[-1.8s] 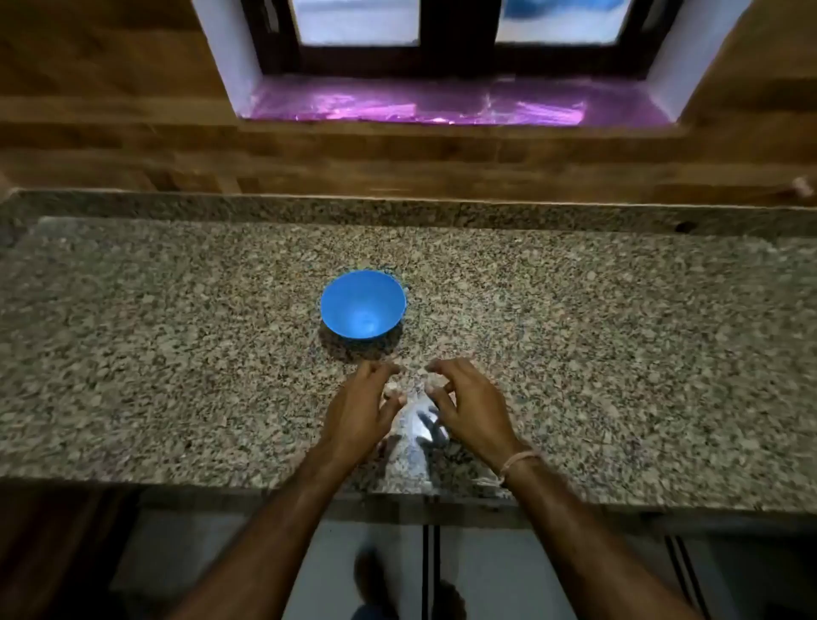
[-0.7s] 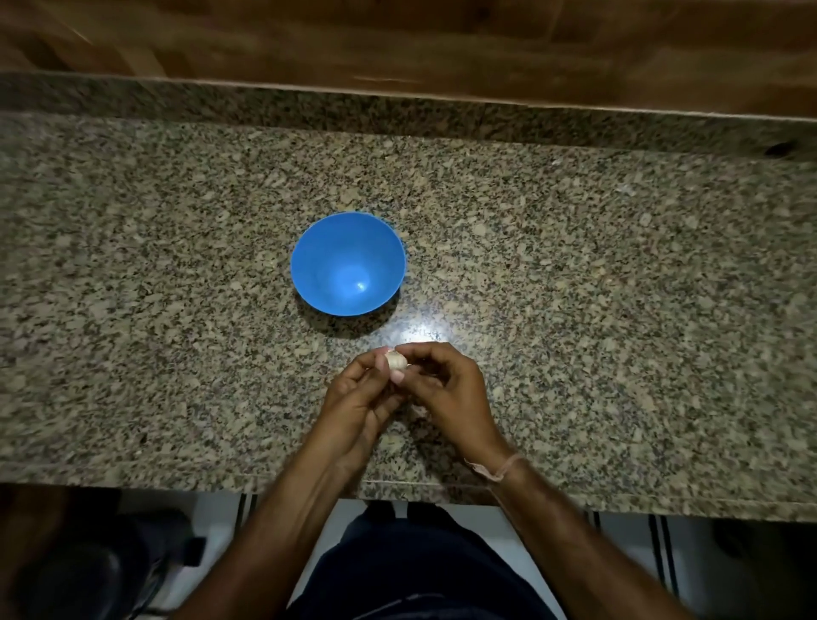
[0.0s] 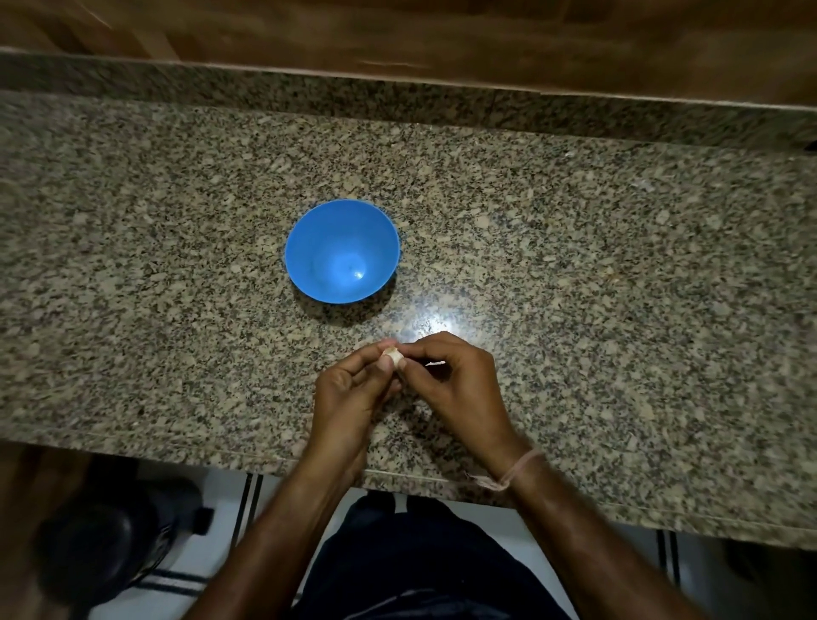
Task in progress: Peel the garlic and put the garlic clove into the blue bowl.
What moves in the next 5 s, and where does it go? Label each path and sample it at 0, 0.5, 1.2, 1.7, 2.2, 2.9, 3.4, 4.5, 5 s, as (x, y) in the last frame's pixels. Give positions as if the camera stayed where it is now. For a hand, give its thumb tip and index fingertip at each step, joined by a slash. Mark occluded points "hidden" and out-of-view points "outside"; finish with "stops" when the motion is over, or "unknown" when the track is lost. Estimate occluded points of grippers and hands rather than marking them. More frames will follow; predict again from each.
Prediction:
small garlic bulb: (394, 357) (394, 361) (386, 370) (390, 374) (388, 374) (380, 370) (368, 365) (361, 367) (363, 360)
left hand: (391, 359)/(396, 343) (392, 365)/(398, 349) (389, 375)/(395, 360) (394, 382)/(396, 363) (394, 385)/(392, 364) (383, 380)/(385, 359) (368, 374)/(370, 357) (359, 375)/(364, 358) (365, 366)/(366, 350)
right hand: (402, 360)/(400, 348) (408, 362)/(404, 353) (395, 373)/(392, 363) (396, 383)/(403, 376) (394, 381)/(399, 377) (385, 377)/(391, 374) (377, 374)/(377, 371) (366, 376)/(365, 377) (379, 365)/(377, 368)

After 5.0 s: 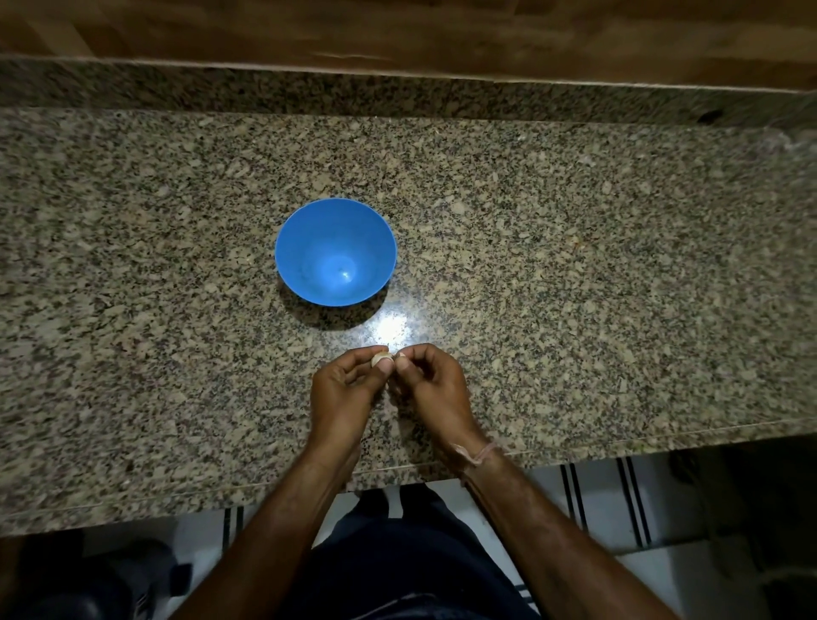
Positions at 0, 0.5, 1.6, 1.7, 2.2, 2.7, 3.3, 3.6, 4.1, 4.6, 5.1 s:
small garlic bulb: (382, 359) (390, 345) stops
garlic clove: (397, 357) hidden (418, 386) (423, 385) (431, 382) (430, 379) (423, 379) (425, 382) (422, 386) (405, 385) (403, 381)
left hand: (388, 364)/(384, 349) (398, 350)/(388, 325) (409, 380)/(412, 396) (414, 379)/(418, 394) (419, 382)/(436, 408) (417, 378)/(425, 398) (414, 379)/(423, 397) (418, 383)/(422, 380) (413, 385)/(421, 388) (399, 380)/(408, 388) (389, 385)/(395, 376)
right hand: (400, 361)/(397, 364) (426, 381)/(428, 379) (420, 393)/(419, 392) (427, 381)/(428, 391) (438, 373)/(447, 397) (433, 370)/(444, 401) (425, 366)/(428, 400) (424, 366)/(430, 402) (420, 370)/(431, 398) (420, 372)/(427, 394) (414, 375)/(411, 381)

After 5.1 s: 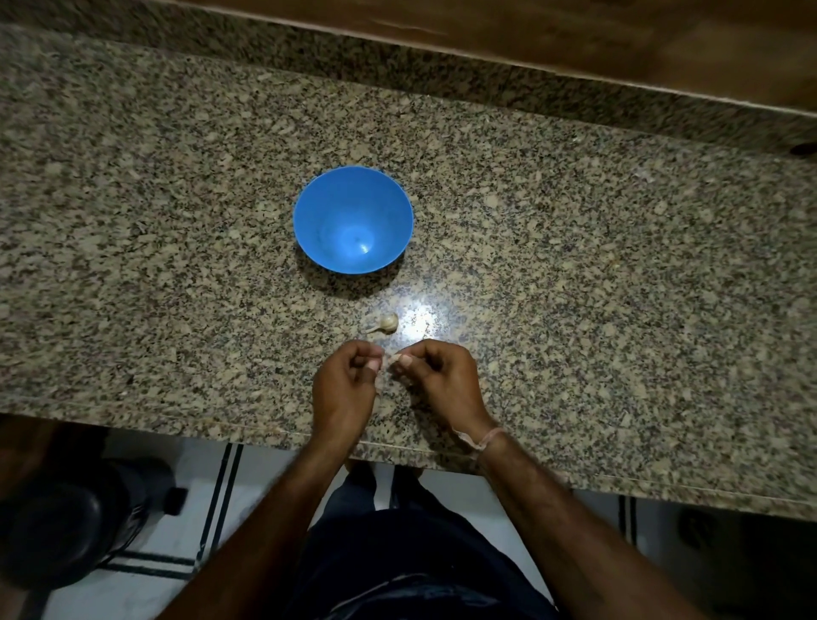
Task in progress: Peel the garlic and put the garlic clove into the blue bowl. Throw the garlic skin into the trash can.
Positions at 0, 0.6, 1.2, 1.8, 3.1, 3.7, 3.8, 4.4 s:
garlic clove: (391, 359) (360, 352) hidden hidden hidden hidden hidden hidden
bits of garlic skin: hidden hidden (423, 382) (381, 385) outside hidden hidden hidden
left hand: (376, 360)/(384, 353) (354, 348)/(358, 345) (416, 376)/(419, 357) (369, 377)/(379, 382) outside (16, 584)/(10, 588) (44, 572)/(28, 575) outside
right hand: (403, 356)/(399, 362) (396, 356)/(387, 348) (432, 383)/(434, 359) (401, 375)/(399, 375) outside (57, 546)/(36, 553) (75, 518)/(59, 530) outside

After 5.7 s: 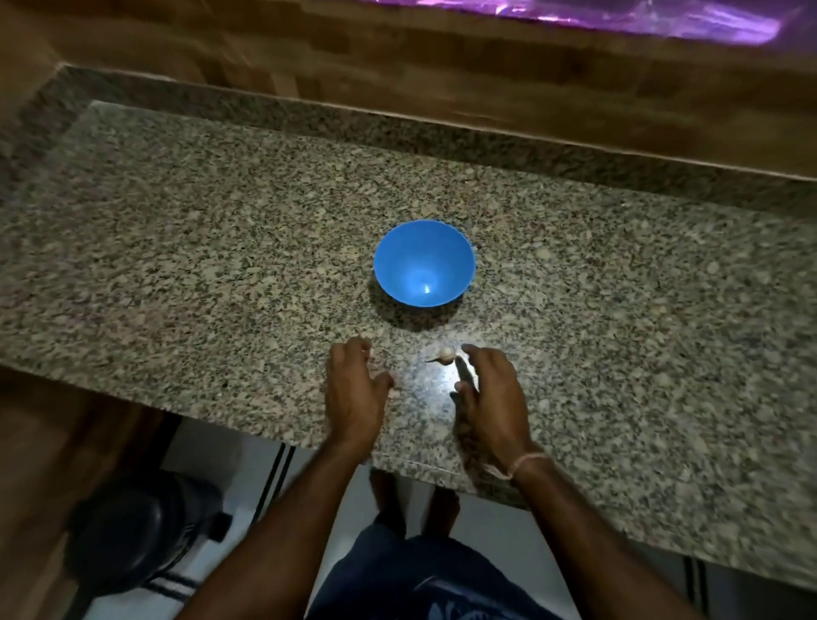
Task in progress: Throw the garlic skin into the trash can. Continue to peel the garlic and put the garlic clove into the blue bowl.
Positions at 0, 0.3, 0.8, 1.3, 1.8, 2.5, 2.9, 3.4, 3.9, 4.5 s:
small garlic bulb: (446, 355) (446, 355) (446, 355) (443, 356) (459, 351) (472, 358) (473, 365) (468, 376) (474, 372) (432, 356)
left hand: (387, 378)/(372, 354) (366, 358)/(375, 355) (410, 270)/(411, 270) (432, 354)/(435, 340) (455, 357)/(461, 343) (477, 366)/(474, 347) (478, 371)/(473, 355) (473, 378)/(468, 368) (477, 370)/(474, 366) (443, 372)/(422, 346)
right hand: (467, 386)/(465, 349) (460, 383)/(459, 345) (459, 382)/(458, 340) (449, 362)/(449, 346) (470, 355)/(472, 345) (483, 360)/(478, 351) (483, 365)/(477, 363) (479, 374)/(475, 373) (484, 367)/(476, 365) (476, 399)/(477, 403)

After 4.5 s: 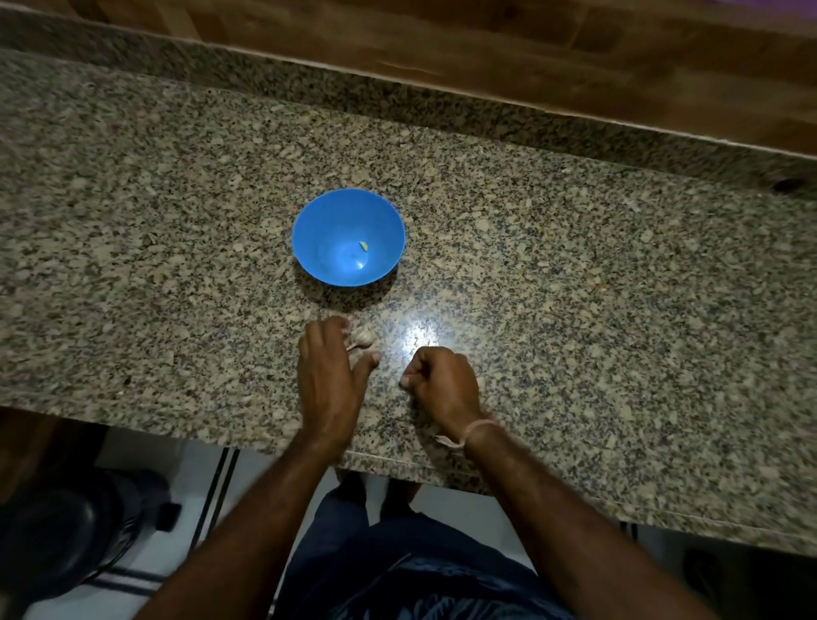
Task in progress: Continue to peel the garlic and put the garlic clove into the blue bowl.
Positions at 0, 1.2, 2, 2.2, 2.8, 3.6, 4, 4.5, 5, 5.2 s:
garlic clove: hidden (390, 379) (395, 372) (394, 367) (390, 372) (392, 366) (394, 374) (396, 373) (399, 365) (395, 366)
left hand: (375, 355)/(350, 328) (383, 371)/(379, 386) (389, 368)/(392, 383) (381, 364)/(384, 385) (387, 371)/(385, 383) (386, 354)/(386, 384) (386, 367)/(388, 369) (389, 367)/(392, 369) stops
right hand: (411, 380)/(411, 384) (392, 372)/(388, 396) (405, 362)/(405, 387) (398, 372)/(400, 390) (397, 359)/(401, 385) (393, 368)/(393, 373) (401, 368)/(395, 381) (408, 368)/(402, 385) (408, 354)/(414, 385) (403, 357)/(404, 385)

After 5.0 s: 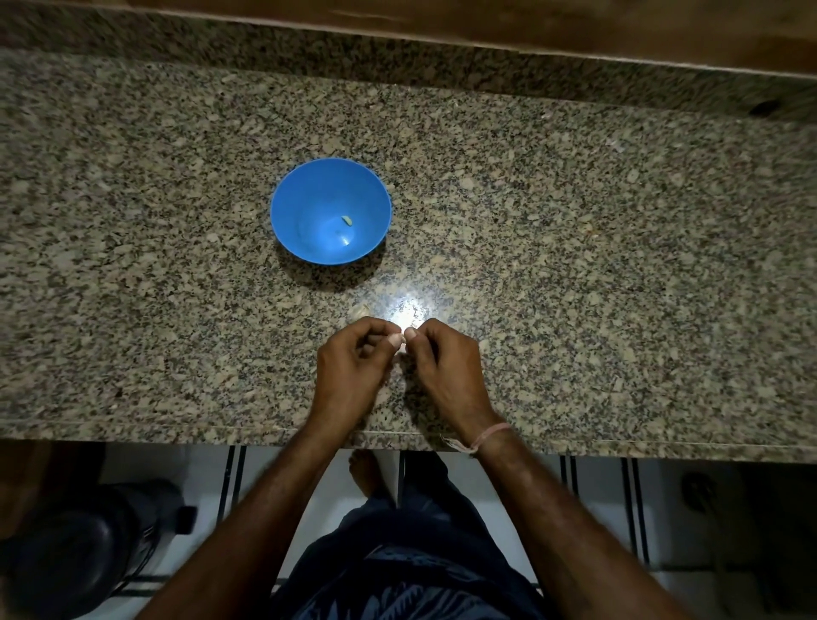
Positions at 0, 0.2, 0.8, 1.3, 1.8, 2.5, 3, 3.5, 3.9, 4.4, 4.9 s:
garlic clove: (403, 339) (400, 341) (404, 345) (399, 345) (392, 341) (388, 336) (387, 338) stops
left hand: (394, 336)/(399, 334) (394, 337)/(398, 338) (397, 342)/(393, 364) (389, 341)/(390, 364) (385, 330)/(388, 358) (381, 321)/(390, 355) (378, 328)/(381, 358) (378, 330)/(380, 358) (375, 339)/(381, 369) (380, 334)/(382, 353) (382, 344)/(385, 348)
right hand: (411, 327)/(421, 357) (406, 331)/(411, 358) (411, 337)/(415, 364) (405, 336)/(409, 364) (402, 334)/(406, 358) (391, 337)/(390, 361) (387, 341)/(390, 359) (390, 345)/(394, 359) (389, 344)/(392, 370) (389, 344)/(390, 364) (393, 347)/(392, 348)

